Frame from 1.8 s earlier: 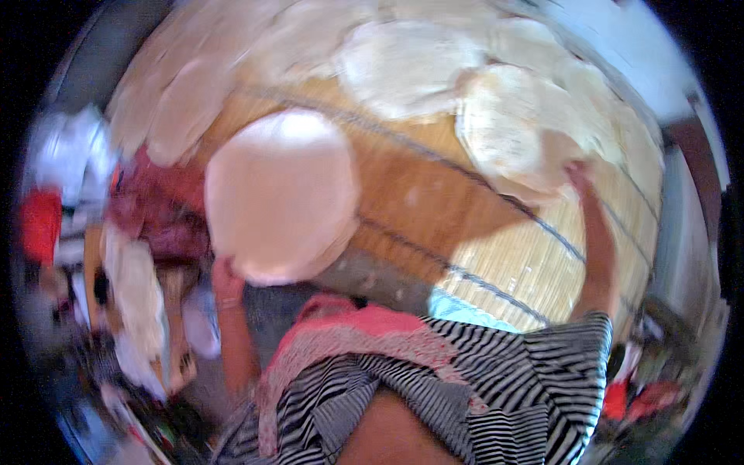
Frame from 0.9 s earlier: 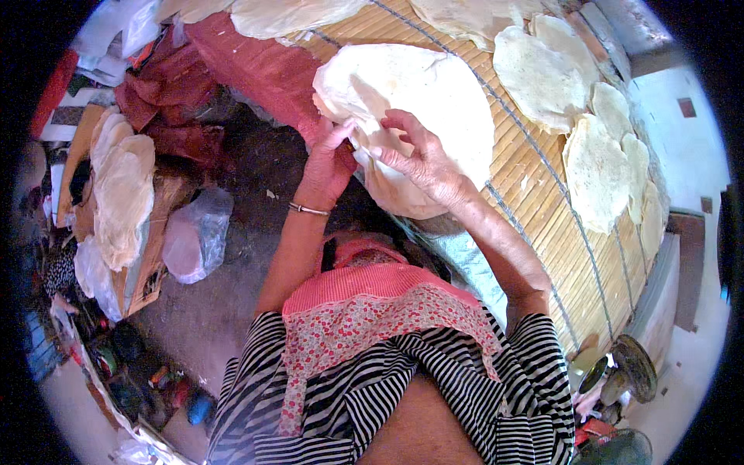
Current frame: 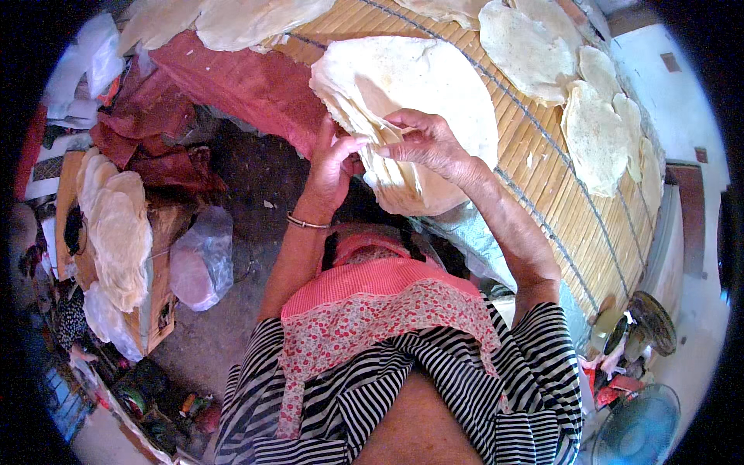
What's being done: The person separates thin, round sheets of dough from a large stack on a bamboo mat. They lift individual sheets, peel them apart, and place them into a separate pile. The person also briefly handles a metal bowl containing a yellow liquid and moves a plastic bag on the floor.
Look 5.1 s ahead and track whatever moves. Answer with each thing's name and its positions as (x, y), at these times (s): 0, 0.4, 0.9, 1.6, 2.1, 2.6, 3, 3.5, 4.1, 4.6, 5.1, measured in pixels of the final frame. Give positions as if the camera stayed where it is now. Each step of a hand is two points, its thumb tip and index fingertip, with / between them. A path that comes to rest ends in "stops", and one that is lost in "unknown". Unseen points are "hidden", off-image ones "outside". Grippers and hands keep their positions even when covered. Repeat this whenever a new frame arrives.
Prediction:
stack of thin round dough sheets: (407, 122) (401, 121) (404, 117) (368, 117) (343, 112) (373, 120) (429, 118) stops
thin round dough sheet: hidden hidden hidden (600, 104) (613, 190) (630, 223) stops
left hand: (363, 138)/(351, 103) (355, 140)/(348, 111) (355, 144)/(354, 110) (287, 161)/(291, 153) (270, 154)/(273, 147) (287, 157)/(298, 146) (352, 120)/(365, 105) (380, 111)/(381, 100) (407, 126)/(394, 95) (398, 127)/(391, 99) (392, 129)/(385, 98)
right hand: (383, 153)/(382, 129) (374, 146)/(375, 132) (390, 144)/(387, 124) (636, 129)/(635, 128) (620, 234)/(622, 234) (603, 203)/(608, 198) (458, 158)/(461, 126) (414, 142)/(407, 113) (417, 128)/(411, 118) (409, 131)/(409, 119) (418, 115)/(421, 119)

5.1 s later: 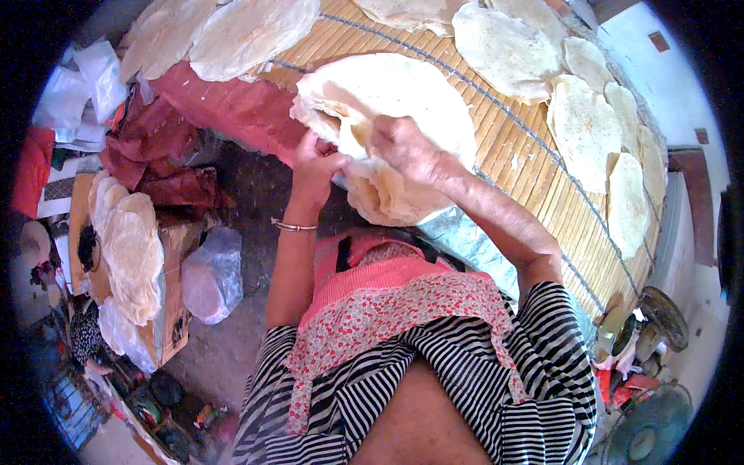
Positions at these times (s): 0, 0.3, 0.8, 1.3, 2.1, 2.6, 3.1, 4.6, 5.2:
stack of thin round dough sheets: (387, 135) (383, 137) (386, 138) (386, 138) (357, 138) (361, 127) (356, 132) (403, 152) (405, 149)
thin round dough sheet: hidden hidden hidden hidden (511, 64) (674, 243) (645, 232) (647, 239) (647, 239)
left hand: (346, 156)/(339, 126) (333, 161)/(323, 134) (350, 145)/(332, 123) (338, 150)/(334, 130) (302, 184)/(299, 171) (333, 153)/(328, 147) (298, 189)/(301, 180) (379, 168)/(370, 151) (371, 158)/(367, 151)
right hand: (370, 137)/(376, 140) (390, 126)/(385, 129) (375, 139)/(370, 138) (372, 140)/(372, 141) (543, 71)/(539, 72) (662, 260)/(663, 257) (614, 251)/(618, 254) (396, 175)/(388, 167) (380, 145)/(385, 151)

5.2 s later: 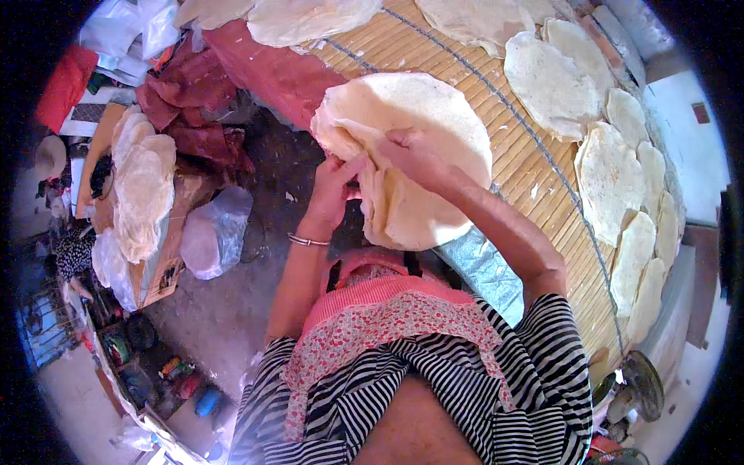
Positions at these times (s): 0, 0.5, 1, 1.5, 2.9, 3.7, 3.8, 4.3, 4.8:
stack of thin round dough sheets: (405, 157) (384, 163) (307, 180) (204, 208) (267, 178) (245, 190) (262, 183) (493, 246) (504, 256)
thin round dough sheet: hidden (480, 135) (504, 62) (392, 64) stops
thin round dough sheet: hidden hidden hidden hidden (338, 144) (498, 137) (500, 142) (580, 237) (580, 237)
left hand: (365, 160)/(365, 152) (326, 183)/(330, 168) (235, 186)/(248, 164) (178, 204)/(173, 175) (237, 168)/(232, 141) (155, 179)/(176, 135) (164, 176)/(177, 129) (505, 240)/(515, 224) (530, 253)/(533, 246)
right hand: (380, 148)/(385, 155) (553, 128)/(540, 126) outside (455, 121)/(446, 124) (377, 85)/(365, 82) (529, 177)/(535, 165) (528, 185)/(532, 171) (539, 267)/(527, 223) (524, 274)/(531, 239)

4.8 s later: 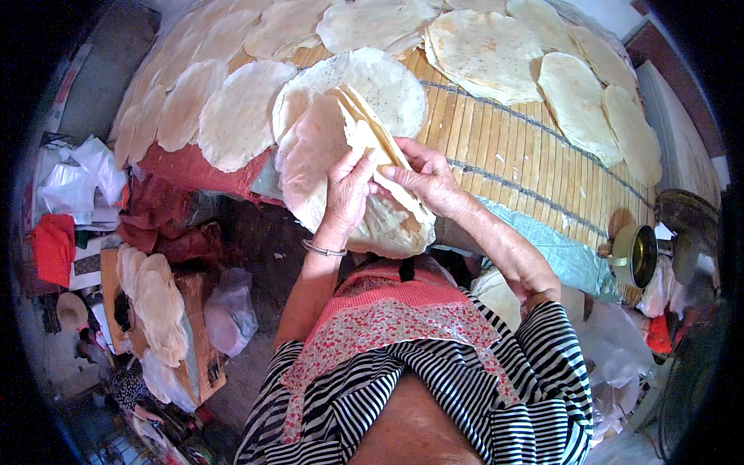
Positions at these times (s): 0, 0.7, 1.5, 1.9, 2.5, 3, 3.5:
stack of thin round dough sheets: (355, 172) (344, 176) (334, 184) (330, 190) (279, 205) (314, 212) (354, 160)
thin round dough sheet: hidden hidden hidden hidden (439, 132) (466, 144) (462, 159)
left hand: (371, 151)/(383, 147) (345, 158)/(348, 157) (333, 167)/(332, 162) (326, 180)/(322, 170) (179, 245)/(180, 221) (264, 160)/(256, 144) (370, 135)/(368, 126)
right hand: (386, 173)/(380, 143) (382, 150)/(368, 147) (348, 176)/(335, 158) (335, 186)/(322, 166) (519, 120)/(518, 118) (495, 117)/(498, 100) (387, 177)/(380, 144)

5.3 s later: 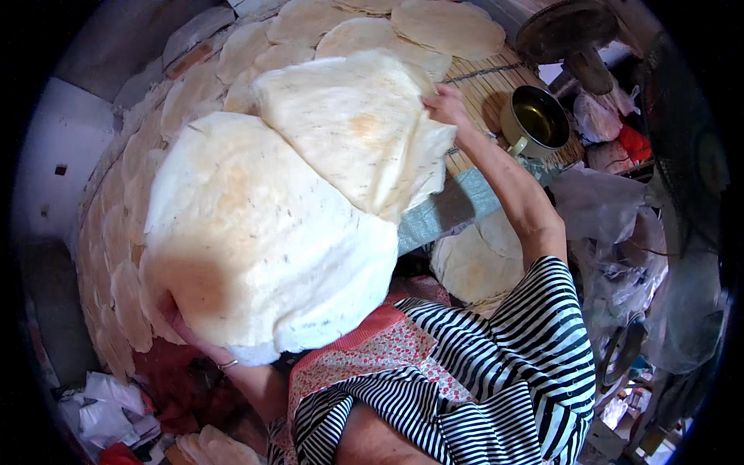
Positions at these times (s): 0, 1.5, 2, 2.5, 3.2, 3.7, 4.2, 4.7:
stack of thin round dough sheets: (265, 238) (346, 93) (471, 65) (458, 67) stops
metal mug of yellow liquid: (536, 120) (541, 122) (541, 131) (546, 138) (541, 154) (498, 165) (494, 174) (487, 181)
thin round dough sheet: (355, 128) (433, 145) stops
left hand: (173, 292)/(173, 271) (310, 20)/(312, 7) (450, 46)/(453, 46) (398, 180)/(400, 178) (475, 194)/(471, 176) (369, 221)/(360, 189) (320, 266)/(308, 238) (304, 281)/(290, 254)
right hand: (421, 101)/(419, 99) (513, 140)/(511, 149) (527, 165)/(523, 170) (538, 172)/(534, 178) (559, 221)/(553, 224) (592, 239)/(572, 215) (621, 241)/(603, 217) (618, 243)/(604, 215)

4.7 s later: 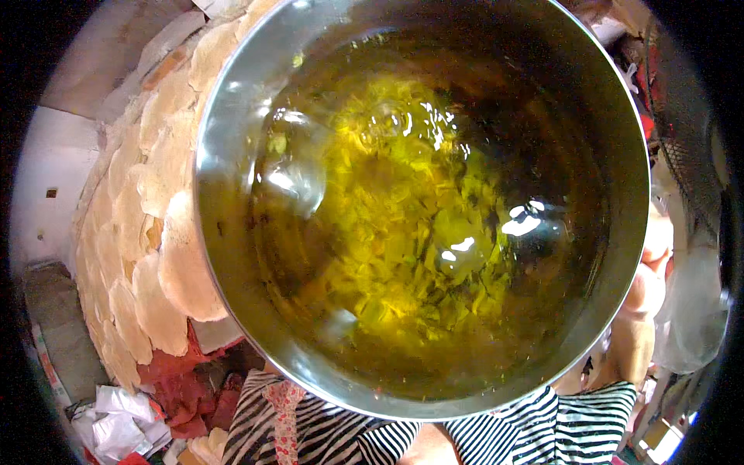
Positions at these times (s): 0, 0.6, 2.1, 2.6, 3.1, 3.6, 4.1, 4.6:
metal mug of yellow liquid: (421, 198) (417, 218) (595, 307) (622, 296) (576, 229) (574, 158) (561, 131) (565, 127)
left hand: (272, 292)/(261, 263) (284, 298)/(268, 270) (527, 320)/(509, 293) (583, 306)/(571, 284) (544, 257)/(541, 230) (475, 236)/(474, 226) (452, 257)/(453, 245) (407, 293)/(406, 281)
right hand: (599, 276)/(585, 233) (599, 289)/(584, 255) (643, 327)/(641, 319) (649, 313)/(647, 309) (592, 265)/(592, 266) (583, 192)/(582, 199) (573, 162)/(574, 171) (567, 187)/(569, 184)

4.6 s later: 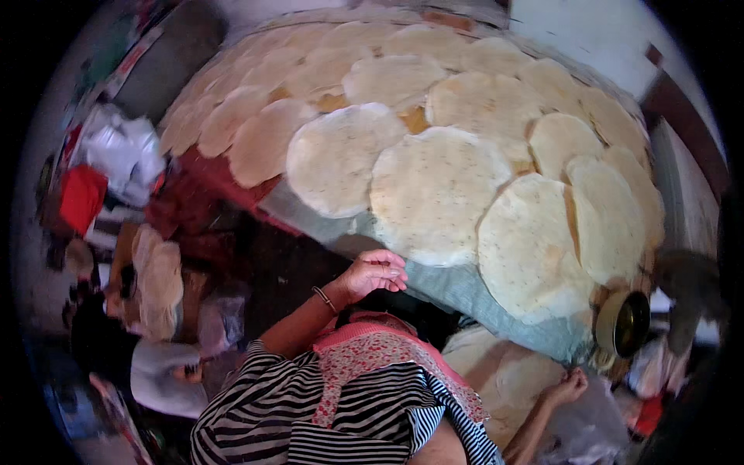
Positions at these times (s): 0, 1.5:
left hand: (394, 271)/(403, 266) (320, 380)/(321, 375)
right hand: (576, 370)/(579, 370) (335, 296)/(334, 299)

